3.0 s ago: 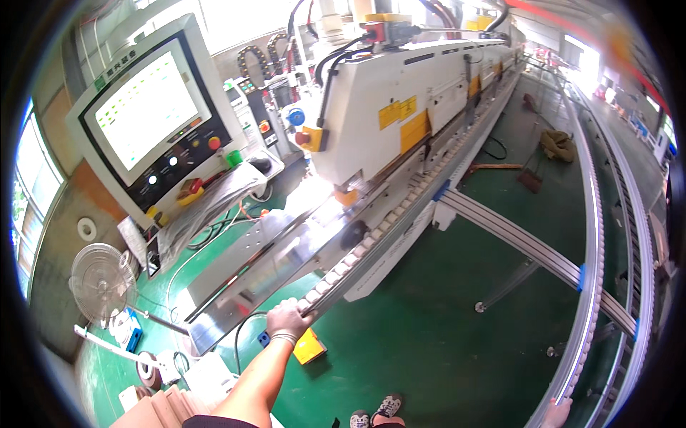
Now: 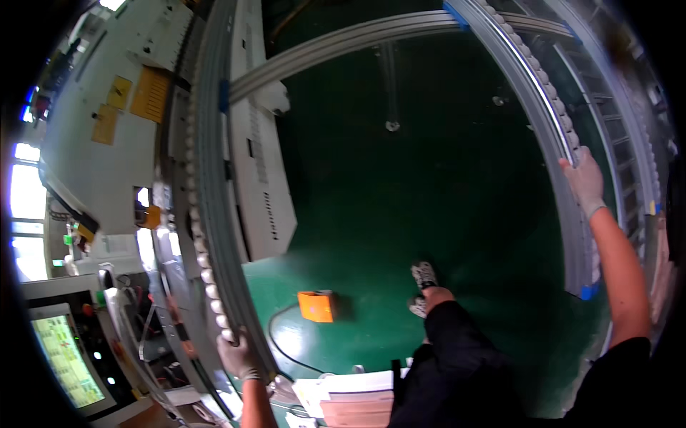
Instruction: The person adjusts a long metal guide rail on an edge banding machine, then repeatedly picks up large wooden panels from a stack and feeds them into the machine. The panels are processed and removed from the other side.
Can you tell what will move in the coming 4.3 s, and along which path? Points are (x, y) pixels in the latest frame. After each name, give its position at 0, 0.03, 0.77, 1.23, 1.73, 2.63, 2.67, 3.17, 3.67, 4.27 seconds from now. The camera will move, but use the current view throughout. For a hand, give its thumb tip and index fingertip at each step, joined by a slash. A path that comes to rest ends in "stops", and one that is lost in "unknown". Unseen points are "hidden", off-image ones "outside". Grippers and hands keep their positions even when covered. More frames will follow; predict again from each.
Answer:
left hand: (242, 329)/(234, 338) (242, 329)/(234, 337) (244, 327)/(236, 340) (250, 326)/(238, 337) (255, 326)/(243, 337) (254, 320)/(243, 331) (253, 320)/(242, 330) (255, 317)/(245, 326) (254, 323)/(246, 326) (252, 329)/(241, 341)
right hand: (567, 158)/(580, 155) (567, 158)/(581, 154) (569, 157)/(584, 154) (565, 163)/(582, 156) (566, 164)/(581, 156) (559, 163)/(575, 156) (560, 162)/(575, 155) (556, 160)/(572, 151) (553, 158)/(569, 145) (538, 147)/(544, 149)

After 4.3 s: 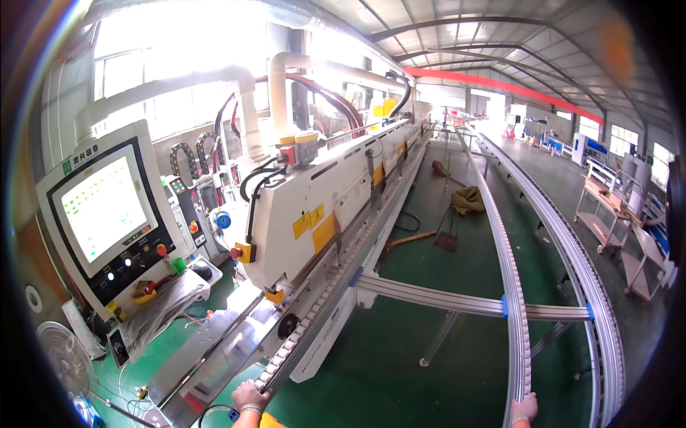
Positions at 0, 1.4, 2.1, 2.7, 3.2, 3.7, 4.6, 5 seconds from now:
right hand: (520, 398)/(524, 401) outside outside outside outside (289, 412)/(287, 409) (257, 378)/(270, 374) (256, 377)/(271, 376)

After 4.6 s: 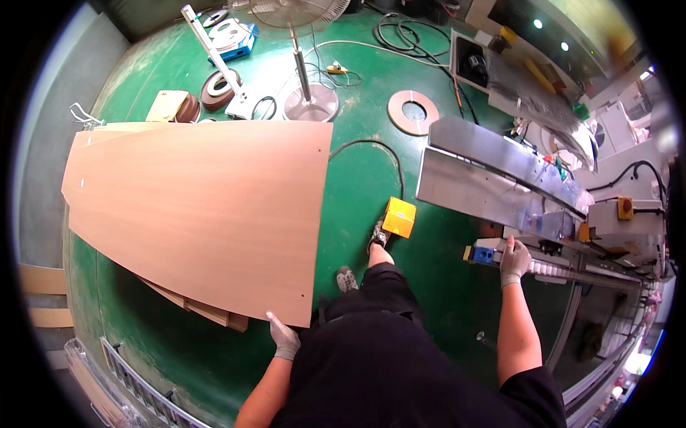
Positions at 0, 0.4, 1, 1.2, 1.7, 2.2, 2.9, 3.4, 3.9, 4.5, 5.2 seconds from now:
large wooden panel with white label: (204, 214) (204, 211) (200, 207) (199, 207) (192, 216) (184, 238) (219, 289) (214, 294) (329, 289) (391, 278) (433, 265)
left hand: (265, 311)/(278, 301) (266, 311)/(275, 301) (258, 316)/(265, 300) (255, 317)/(262, 299) (258, 310)/(275, 298) (264, 334)/(279, 326) (296, 378)/(300, 365) (280, 374)/(290, 360) (309, 353)/(326, 339) (210, 298)/(229, 280) (209, 301)/(230, 289)
right hand: (510, 235)/(512, 242) (512, 235)/(512, 246) (512, 236)/(510, 246) (512, 236)/(510, 247) (512, 235)/(508, 248) (487, 274)/(497, 260) (355, 352)/(343, 348) (365, 337)/(353, 336) (501, 316)/(490, 316) (519, 353)/(521, 351) (529, 353)/(533, 353)

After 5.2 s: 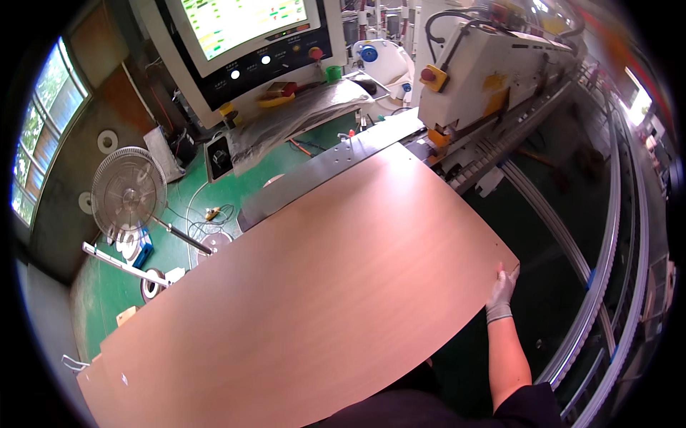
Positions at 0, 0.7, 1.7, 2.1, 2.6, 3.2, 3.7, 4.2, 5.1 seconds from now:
large wooden panel with white label: (300, 305) (334, 277) (336, 288) (342, 273) (356, 264) (377, 252) (420, 226) (435, 218) (485, 180)
left hand: (223, 427)/(235, 414) (243, 414)/(256, 399) (349, 371)/(363, 353) (356, 365)/(375, 353) (336, 376)/(351, 367) (317, 387)/(339, 373) (287, 396)/(282, 391) (329, 261)/(310, 241) (376, 209)/(360, 190)
right hand: (501, 265)/(513, 257) (512, 252)/(519, 243) (544, 204)/(543, 206) (539, 207)/(534, 209) (536, 222)/(529, 222) (535, 229)/(528, 226) (526, 240)/(518, 236) (472, 299)/(461, 296) (483, 298)/(470, 296)

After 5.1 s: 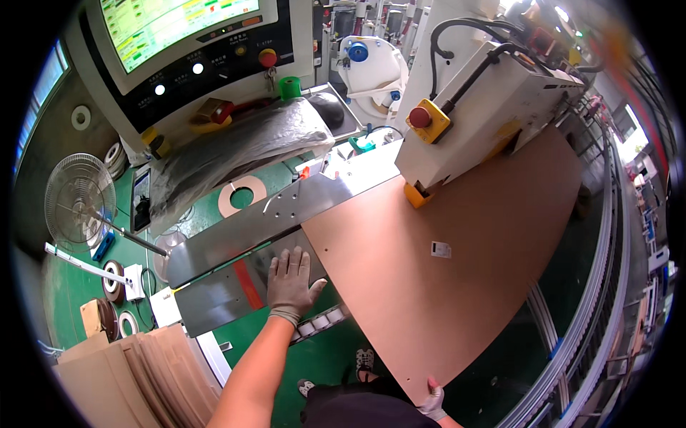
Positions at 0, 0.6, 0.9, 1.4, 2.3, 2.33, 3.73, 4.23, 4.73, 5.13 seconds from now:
large wooden panel with white label: (466, 246) (500, 213) (515, 200) (555, 193) hidden hidden hidden hidden hidden hidden
long grooved wooden panel: (96, 391) (96, 391) (96, 391) (96, 391) (96, 391) (96, 391) (107, 401) (108, 409) (111, 408) (110, 400)
left hand: (322, 279)/(305, 252) (320, 281)/(303, 255) (318, 279)/(298, 253) (311, 273)/(290, 252) outside outside outside outside outside outside
right hand: (433, 377)/(421, 370) (494, 328)/(481, 319) (510, 305)/(501, 299) (407, 367)/(407, 367) (350, 346)/(351, 345) (347, 347)/(348, 345) (355, 390)/(360, 389) (325, 392)/(330, 392) (159, 402)/(161, 396) (111, 355)/(107, 345)

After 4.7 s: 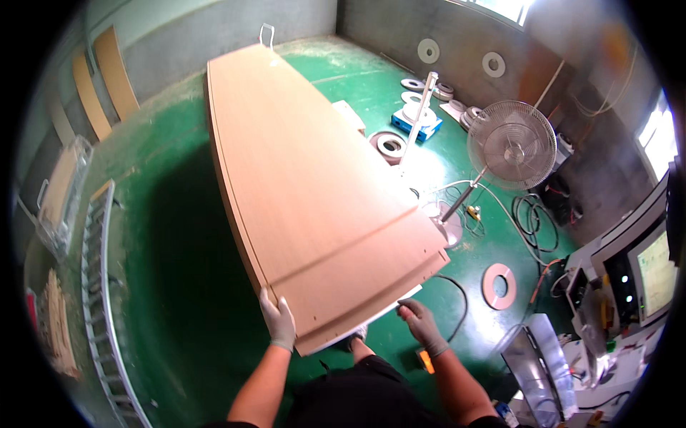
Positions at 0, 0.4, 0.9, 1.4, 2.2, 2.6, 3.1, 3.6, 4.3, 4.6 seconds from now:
long grooved wooden panel: (295, 171) (297, 147) (307, 123) (299, 145) (274, 282) (331, 346) (400, 414) outside (495, 422) (507, 421)
left hand: (281, 300)/(263, 289) (239, 281)/(243, 288) (217, 263)/(222, 277) (224, 280)/(232, 297) (194, 361)/(203, 364) (220, 398)/(231, 394) outside/(272, 423) outside (318, 356)/(334, 347) (335, 342)/(340, 340)
right hand: (402, 308)/(400, 304) (401, 209)/(408, 202) (380, 228)/(391, 219) (397, 247)/(402, 240) (387, 385)/(386, 392) (415, 406)/(409, 405) (432, 423)/(416, 416) outside outside outside

